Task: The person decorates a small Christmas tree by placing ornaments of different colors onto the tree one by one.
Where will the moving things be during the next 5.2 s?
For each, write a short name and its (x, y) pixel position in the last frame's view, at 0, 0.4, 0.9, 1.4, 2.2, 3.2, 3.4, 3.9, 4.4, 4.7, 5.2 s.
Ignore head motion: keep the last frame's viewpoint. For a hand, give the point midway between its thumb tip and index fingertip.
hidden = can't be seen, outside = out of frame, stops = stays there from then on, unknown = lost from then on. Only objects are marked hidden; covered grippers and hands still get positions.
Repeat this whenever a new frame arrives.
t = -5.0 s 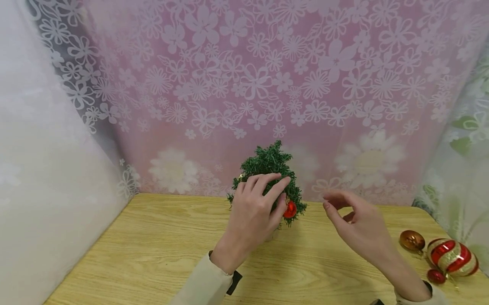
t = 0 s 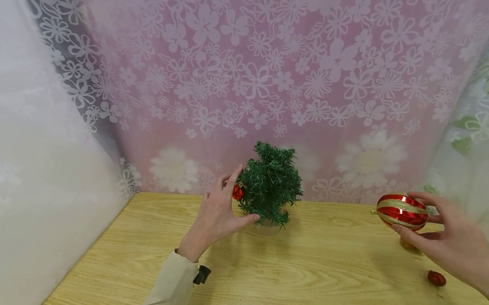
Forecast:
large red and gold striped ornament: (402, 212) (384, 210) (364, 211) (349, 214) (329, 223) (330, 235) (328, 239) (325, 244) (329, 243) (329, 243) (312, 250)
left hand: (256, 192) (256, 192) (254, 185) (274, 202) (302, 224) (296, 226) (296, 225) (299, 227) (305, 235) (307, 236) (303, 234)
right hand: (406, 211) (387, 210) (369, 214) (357, 217) (339, 228) (326, 238) (323, 244) (314, 240) (314, 238) (313, 239) (312, 234)

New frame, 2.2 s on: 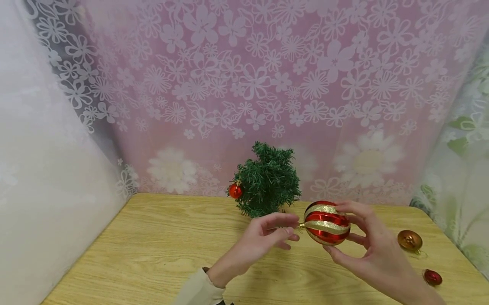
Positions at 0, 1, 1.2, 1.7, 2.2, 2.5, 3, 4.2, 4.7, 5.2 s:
large red and gold striped ornament: (327, 223) (328, 235) (325, 239) (323, 243) (327, 243) (327, 243) (310, 250) (281, 216) (277, 200) (275, 200)
left hand: (300, 224) (294, 226) (295, 225) (297, 227) (304, 234) (305, 236) (301, 234) (280, 187) (274, 168) (274, 171)
right hand: (337, 227) (324, 238) (321, 243) (312, 240) (312, 238) (311, 239) (310, 234) (291, 189) (283, 170) (283, 173)

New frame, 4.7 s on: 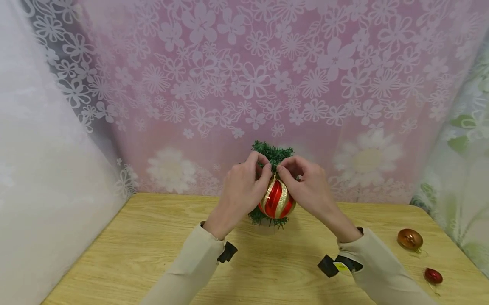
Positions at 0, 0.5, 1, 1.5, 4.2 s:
small green Christmas tree: (271, 168) (271, 168) (271, 168) (271, 168) (267, 185)
large red and gold striped ornament: (277, 199) (274, 199) (274, 201) (273, 201) (235, 192)
left hand: (274, 167) (274, 170) (276, 172) (278, 167) (256, 170)

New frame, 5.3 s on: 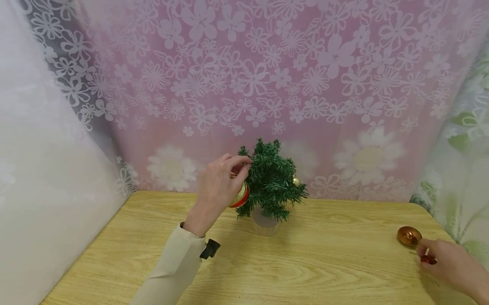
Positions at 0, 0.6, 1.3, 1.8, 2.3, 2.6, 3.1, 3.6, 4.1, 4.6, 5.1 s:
small dark red ornament: hidden (402, 240) (383, 232) (362, 226) (337, 232) (326, 236) (312, 242) (310, 244) (310, 244) (317, 248) (326, 255)
left hand: (257, 165) (258, 164) (275, 191) (295, 233) (294, 242) (295, 243) (299, 242) (300, 253) (292, 243) (287, 240) (292, 245)

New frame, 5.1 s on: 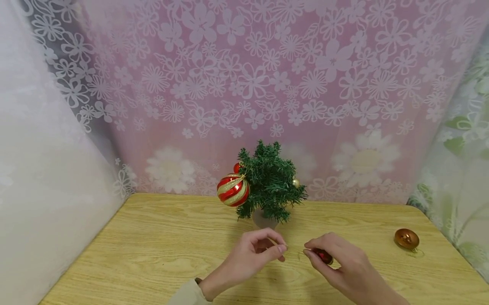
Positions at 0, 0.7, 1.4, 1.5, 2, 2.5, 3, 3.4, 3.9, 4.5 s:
small dark red ornament: (324, 256) (298, 265) (290, 254) (288, 254) (285, 244) (283, 229) (278, 222) (274, 223) stops
left hand: (290, 246) (289, 249) (285, 240) (284, 239) (280, 227) (277, 211) (274, 203) (271, 207) (273, 211) (275, 211)
right hand: (311, 255) (308, 251) (305, 245) (305, 243) (301, 231) (296, 214) (290, 205) (287, 207) (284, 213) (293, 212)

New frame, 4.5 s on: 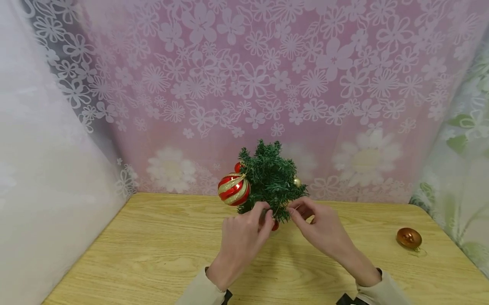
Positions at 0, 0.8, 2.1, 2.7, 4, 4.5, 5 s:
small dark red ornament: (275, 225) hidden (246, 221) stops
shiny copper ornament: (409, 238) (409, 238) (409, 238) (409, 240) (401, 235) (388, 232) (372, 230)
left hand: (275, 211) (282, 208) (266, 211) (259, 209) (266, 225) (272, 231) (281, 238)
right hand: (294, 211) (341, 210) (396, 223) (406, 238) (397, 231) (386, 231) (373, 229)

